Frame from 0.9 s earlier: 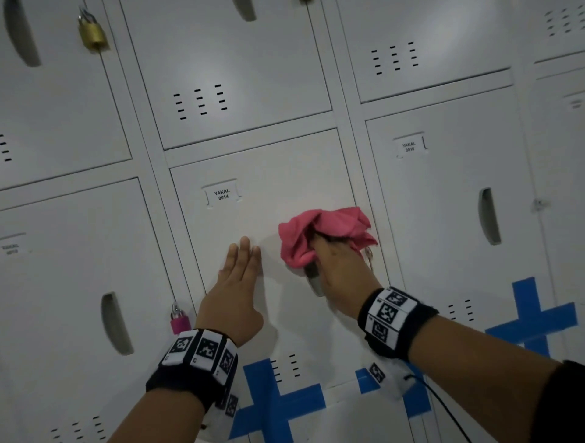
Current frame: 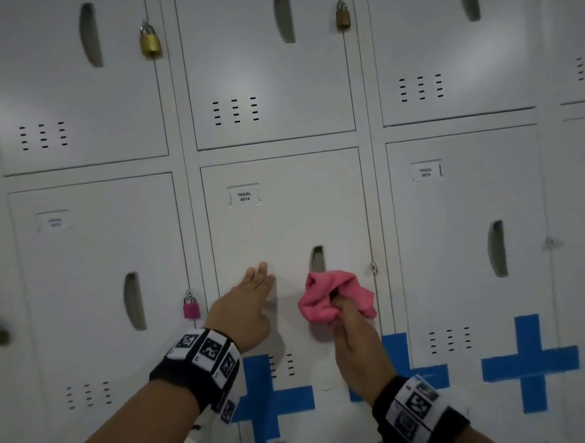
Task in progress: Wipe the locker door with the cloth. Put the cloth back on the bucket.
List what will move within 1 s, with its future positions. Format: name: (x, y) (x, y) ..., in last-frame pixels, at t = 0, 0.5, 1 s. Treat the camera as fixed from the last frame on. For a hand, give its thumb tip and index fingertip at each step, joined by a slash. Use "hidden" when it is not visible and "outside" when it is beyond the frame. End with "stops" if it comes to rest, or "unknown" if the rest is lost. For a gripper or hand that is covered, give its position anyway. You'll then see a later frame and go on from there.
pink cloth: (334, 294) (286, 393) outside
left hand: (259, 313)/(273, 267) outside/(225, 414) outside
right hand: (332, 315)/(316, 307) (291, 369)/(281, 372) outside

